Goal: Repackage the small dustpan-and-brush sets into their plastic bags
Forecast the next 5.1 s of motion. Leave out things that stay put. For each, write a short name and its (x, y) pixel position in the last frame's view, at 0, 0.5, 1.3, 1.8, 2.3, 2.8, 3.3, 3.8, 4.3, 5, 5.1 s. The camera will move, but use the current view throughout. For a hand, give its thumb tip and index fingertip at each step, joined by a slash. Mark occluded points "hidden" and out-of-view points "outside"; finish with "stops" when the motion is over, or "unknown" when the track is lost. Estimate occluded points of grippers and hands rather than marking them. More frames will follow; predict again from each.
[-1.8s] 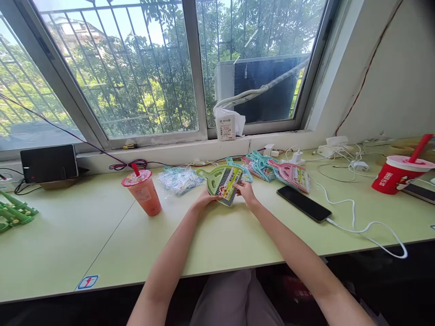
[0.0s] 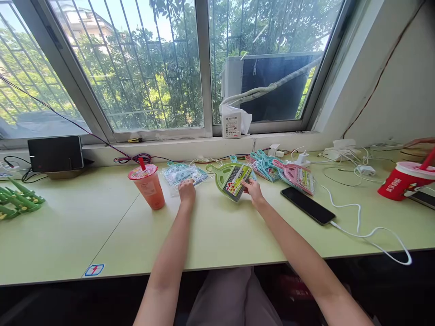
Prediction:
clear plastic bag: (186, 179) (189, 178) (190, 178) (192, 180) (192, 182) (198, 182) (194, 179) (194, 178) (203, 178) (215, 170) (217, 167)
left hand: (190, 185)/(194, 182) (191, 182)/(193, 181) (191, 187)/(198, 186) (184, 183)/(192, 181) (214, 189)/(212, 178) (191, 186)/(199, 184) (208, 184)/(202, 179) (195, 188)/(203, 180) (200, 186)/(208, 176) (209, 186)/(217, 176) (211, 186)/(220, 177)

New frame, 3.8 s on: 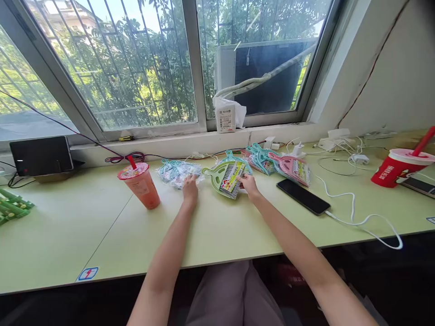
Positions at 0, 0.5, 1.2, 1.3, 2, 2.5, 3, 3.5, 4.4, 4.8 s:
clear plastic bag: (188, 175) (198, 175) (209, 166) (211, 163) (217, 163) (219, 160) (227, 162) (221, 162) stops
left hand: (191, 186)/(198, 177) (195, 183)/(203, 173) (204, 182)/(212, 172) (206, 183)/(215, 172) (213, 177)/(208, 163) (220, 177)/(221, 176) (219, 174)/(220, 173) (227, 183)/(222, 175) (226, 183)/(221, 174) (229, 183)/(227, 176)

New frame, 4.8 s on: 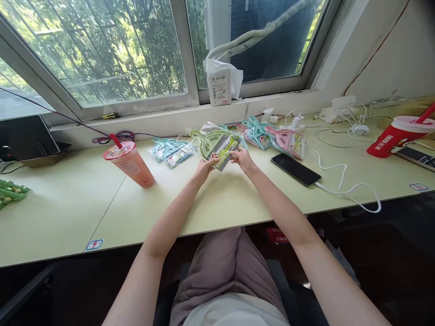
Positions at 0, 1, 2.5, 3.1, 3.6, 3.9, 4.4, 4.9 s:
green dustpan and brush set: (219, 149) (219, 146) (215, 154) (222, 145) (210, 152) (211, 148) (234, 147) (226, 140)
clear plastic bag: (215, 140) (219, 140) (215, 154) (222, 145) (210, 152) (211, 148) (234, 147) (224, 141)
left hand: (221, 160)/(220, 153) (221, 161)/(216, 154) (209, 168)/(209, 161) (214, 156)/(215, 154) (197, 158)/(195, 153) (206, 157)/(196, 152) (225, 155)/(222, 153) (220, 148)/(208, 140)
right hand: (229, 152)/(230, 149) (228, 150)/(229, 148) (227, 155)/(228, 150) (235, 150)/(237, 147) (219, 157)/(223, 154) (220, 155)/(223, 152) (246, 148)/(247, 145) (240, 144)/(242, 137)

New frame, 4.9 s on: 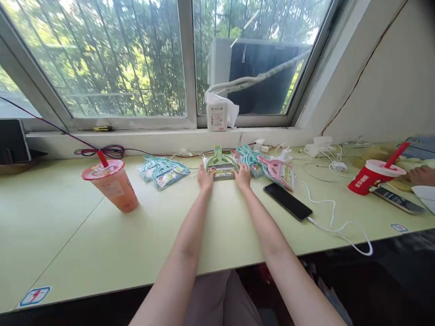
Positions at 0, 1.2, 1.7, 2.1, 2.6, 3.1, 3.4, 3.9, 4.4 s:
right hand: (235, 170)/(237, 164) (235, 174)/(230, 163) (279, 205)/(292, 189) (277, 201)/(289, 188) (278, 202)/(291, 192) (274, 202)/(283, 183) (238, 194)/(236, 186) (226, 183)/(220, 179) (227, 184)/(220, 177)

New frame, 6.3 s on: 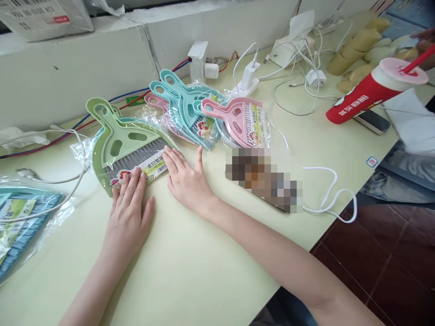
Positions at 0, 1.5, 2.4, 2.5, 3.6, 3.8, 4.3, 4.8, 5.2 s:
green dustpan and brush set: (129, 152) (123, 150) (105, 133) (98, 129) (105, 139) stops
clear plastic bag: (125, 152) (119, 149) (103, 133) (96, 130) (93, 143) stops
teal dustpan and brush set: (17, 222) (17, 222) (17, 222) (17, 222) (17, 222) (17, 222) (18, 219) (47, 276) (71, 256)
yellow printed label card: (10, 225) (10, 225) (10, 225) (10, 225) (10, 225) (10, 225) (25, 231) (47, 302) (76, 278)
left hand: (153, 198)/(146, 171) (147, 195)/(138, 170) (132, 168)/(127, 151) (116, 168)/(112, 151) (101, 174)/(80, 150) (100, 180)/(88, 156) (43, 258)/(1, 246) outside outside
right hand: (171, 175)/(159, 155) (148, 183)/(135, 165) (137, 162)/(130, 142) (137, 162)/(129, 142) (173, 217)/(150, 201) (287, 230)/(284, 215) (260, 228)/(258, 214) (128, 255)/(110, 242) (130, 260)/(115, 237)

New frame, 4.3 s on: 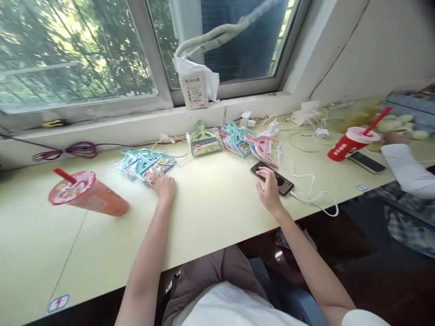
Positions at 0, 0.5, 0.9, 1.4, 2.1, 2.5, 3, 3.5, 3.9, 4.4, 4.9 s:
teal dustpan and brush set: (154, 166) (160, 190) (159, 193) (169, 191) (180, 173) (184, 155) (183, 155) (187, 156) stops
yellow printed label card: (158, 169) (167, 191) (167, 196) (179, 196) (194, 183) (197, 171) (199, 175) stops
left hand: (170, 176)/(162, 166) (151, 196)/(157, 194) (153, 193)/(136, 189) (164, 190)/(147, 183) (163, 164)/(173, 163) (177, 158)/(182, 156) (174, 158)/(178, 154) (178, 159)/(178, 153) stops
right hand: (261, 181)/(260, 173) (199, 184)/(194, 176) (199, 186)/(196, 175) (201, 175)/(202, 172) (203, 172)/(203, 172) (216, 164)/(214, 159) (270, 171)/(267, 165) (285, 181)/(281, 176) (283, 183)/(283, 175) (284, 178)/(282, 170) (266, 170)/(261, 166)

